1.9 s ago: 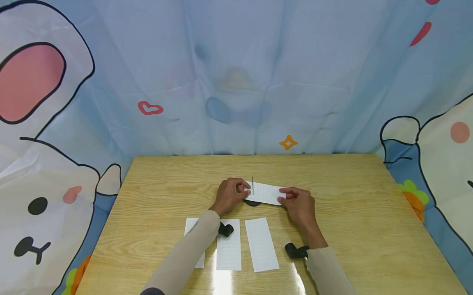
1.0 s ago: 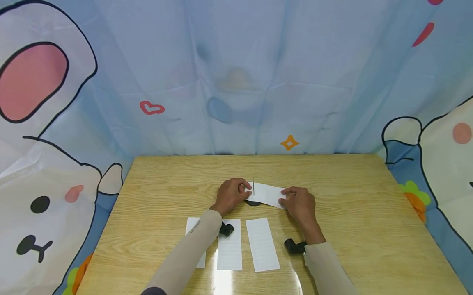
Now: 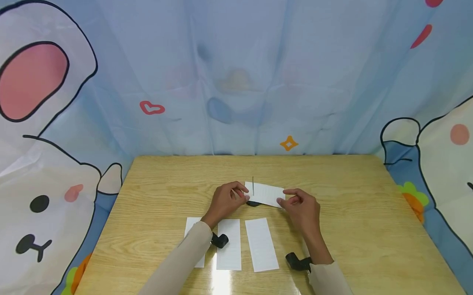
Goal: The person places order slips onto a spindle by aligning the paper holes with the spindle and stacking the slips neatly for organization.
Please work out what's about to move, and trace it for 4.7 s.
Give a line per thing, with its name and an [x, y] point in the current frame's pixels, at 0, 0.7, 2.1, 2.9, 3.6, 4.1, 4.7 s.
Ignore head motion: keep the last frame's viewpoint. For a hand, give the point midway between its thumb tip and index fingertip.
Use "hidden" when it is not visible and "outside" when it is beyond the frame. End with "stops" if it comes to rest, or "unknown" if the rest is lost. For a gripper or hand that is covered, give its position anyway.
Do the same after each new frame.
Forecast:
white lined order slip: [262, 244] [262, 244] [262, 244] [262, 244] [263, 244] [266, 240] [269, 233]
left hand: [261, 193] [266, 209] [268, 222] [268, 226] [270, 228] [270, 225] [266, 221]
right hand: [292, 194] [285, 213] [282, 251] [282, 251] [282, 252] [279, 255] [292, 243]

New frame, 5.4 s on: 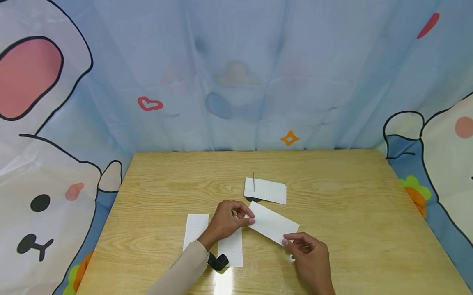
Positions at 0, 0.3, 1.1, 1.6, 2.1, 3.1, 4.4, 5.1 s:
white lined order slip: [272, 225] [273, 223] [274, 214] [274, 204] [274, 193] [272, 175] stops
left hand: [267, 217] [267, 216] [268, 210] [268, 202] [267, 192] [266, 175] [264, 168] [264, 168]
right hand: [295, 236] [297, 232] [300, 220] [301, 210] [300, 197] [299, 177] [295, 172] [294, 174]

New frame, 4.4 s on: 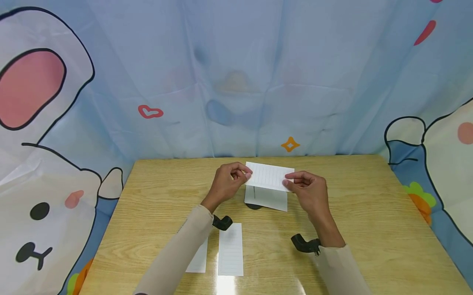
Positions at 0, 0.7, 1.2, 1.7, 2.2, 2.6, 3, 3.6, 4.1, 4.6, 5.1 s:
white lined order slip: [270, 177] [269, 178] [268, 179] [268, 186] [267, 188] [267, 190] [267, 192] [266, 195] stops
left hand: [264, 174] [264, 174] [264, 175] [264, 182] [264, 184] [264, 186] [265, 188] [264, 190] stops
right hand: [296, 178] [294, 180] [293, 181] [294, 186] [293, 188] [293, 191] [293, 193] [292, 195] [291, 197] stops

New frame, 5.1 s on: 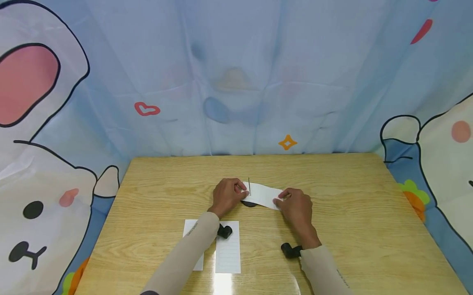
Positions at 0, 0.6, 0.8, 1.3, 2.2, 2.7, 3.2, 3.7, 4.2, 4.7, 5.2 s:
white lined order slip: [228, 247] [228, 247] [228, 247] [228, 247] [228, 247] [228, 247] [229, 246] [229, 247] [229, 245] [235, 238] [239, 235]
left hand: [260, 190] [258, 192] [257, 193] [253, 204] [242, 220] [242, 223] [241, 225] [241, 229] [241, 227] [242, 221] [242, 220]
right hand: [289, 197] [286, 197] [283, 198] [270, 216] [251, 252] [247, 259] [249, 258] [249, 259] [248, 258] [248, 259] [255, 251]

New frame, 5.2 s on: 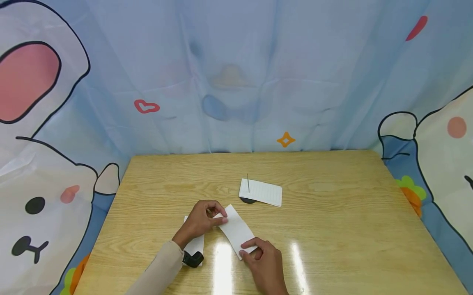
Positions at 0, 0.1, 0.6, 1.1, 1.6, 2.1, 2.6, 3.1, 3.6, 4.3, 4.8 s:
white lined order slip: [238, 231] [239, 229] [248, 220] [254, 206] [258, 191] [261, 179] [262, 170] [262, 170] [262, 171] [262, 173] [262, 177]
left hand: [241, 216] [241, 216] [245, 216] [250, 205] [253, 191] [255, 178] [257, 168] [257, 168] [257, 168] [258, 169] [258, 171]
right hand: [254, 246] [258, 243] [275, 224] [282, 208] [286, 192] [290, 180] [290, 172] [289, 174] [288, 175] [287, 178] [288, 181]

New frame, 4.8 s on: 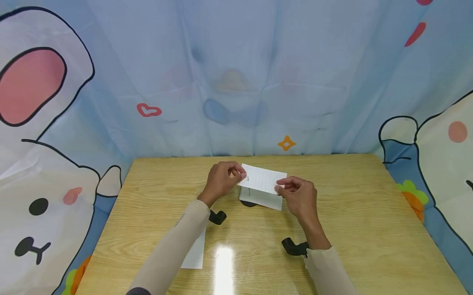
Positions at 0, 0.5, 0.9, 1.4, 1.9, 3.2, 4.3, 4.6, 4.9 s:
white lined order slip: [262, 179] [262, 185] [262, 187] [262, 191] [261, 194] stops
left hand: [259, 174] [258, 180] [259, 182] [260, 185] [259, 187] [260, 190] [259, 191] [258, 193] [253, 196]
right hand: [288, 184] [288, 188] [288, 191] [288, 193] [287, 196] [287, 200] [288, 202] [286, 202] [282, 202]

